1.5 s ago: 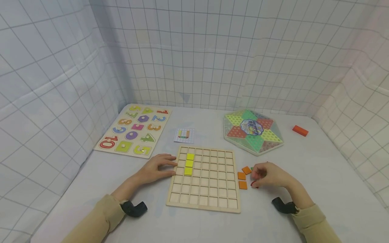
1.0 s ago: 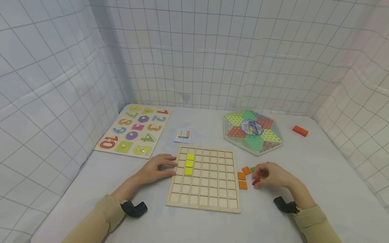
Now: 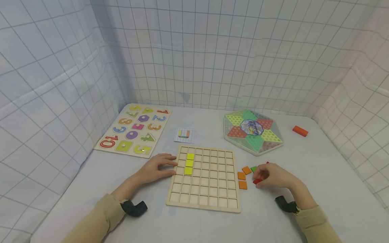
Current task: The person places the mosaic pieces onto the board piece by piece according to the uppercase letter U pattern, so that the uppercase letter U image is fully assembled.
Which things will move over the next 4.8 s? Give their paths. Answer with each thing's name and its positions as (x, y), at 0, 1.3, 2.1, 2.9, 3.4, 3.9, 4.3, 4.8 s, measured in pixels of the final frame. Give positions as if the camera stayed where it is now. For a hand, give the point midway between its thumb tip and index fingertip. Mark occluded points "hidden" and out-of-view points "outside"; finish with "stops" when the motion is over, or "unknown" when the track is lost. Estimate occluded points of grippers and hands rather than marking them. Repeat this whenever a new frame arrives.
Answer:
red quarter-circle mosaic piece: (257, 181) (238, 163) (192, 166) (188, 179) stops
right hand: (249, 182) (229, 165) (185, 169) (181, 180) stops

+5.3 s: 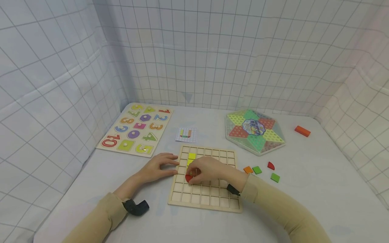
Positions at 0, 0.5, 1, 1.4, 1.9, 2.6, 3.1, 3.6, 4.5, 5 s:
right hand: (182, 179) (184, 177) (202, 165) (226, 160) (242, 161) (249, 163) (249, 167) (249, 169) stops

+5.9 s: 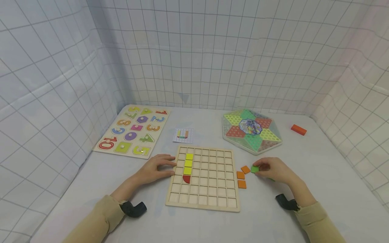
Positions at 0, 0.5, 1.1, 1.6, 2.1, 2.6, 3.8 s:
green square mosaic piece: (255, 169) (253, 167) (233, 165) (209, 167) (198, 175) (196, 180) (195, 180)
right hand: (248, 170) (246, 167) (226, 166) (203, 169) (191, 175) (189, 180) (189, 181)

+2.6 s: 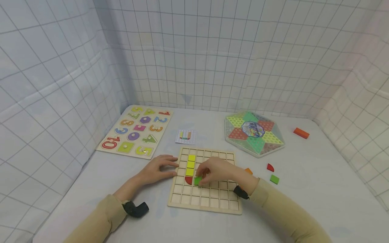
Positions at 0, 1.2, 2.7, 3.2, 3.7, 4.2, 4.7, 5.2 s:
right hand: (191, 181) (191, 182) (247, 164) (257, 166) (262, 169) (263, 173) (265, 175) (267, 176)

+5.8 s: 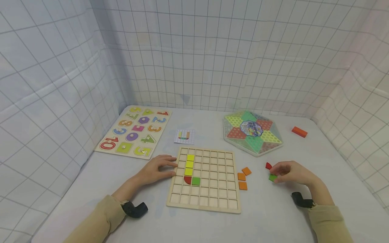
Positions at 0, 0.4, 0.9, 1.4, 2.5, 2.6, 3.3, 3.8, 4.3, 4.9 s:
green square mosaic piece: (272, 178) (273, 178) (272, 177) (272, 176) (263, 171) (259, 171) (226, 171) (209, 178) (206, 181) (205, 181)
right hand: (266, 176) (266, 177) (266, 176) (266, 175) (257, 172) (254, 171) (221, 171) (203, 178) (199, 181) (199, 182)

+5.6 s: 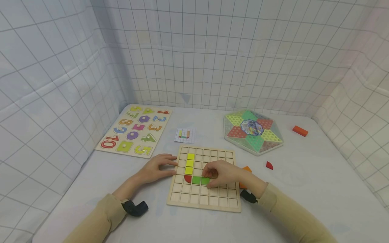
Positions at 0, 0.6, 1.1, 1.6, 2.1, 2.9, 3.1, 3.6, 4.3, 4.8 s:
right hand: (199, 182) (214, 175) (239, 163) (254, 158) (258, 158) (261, 161) (261, 162) (261, 164) stops

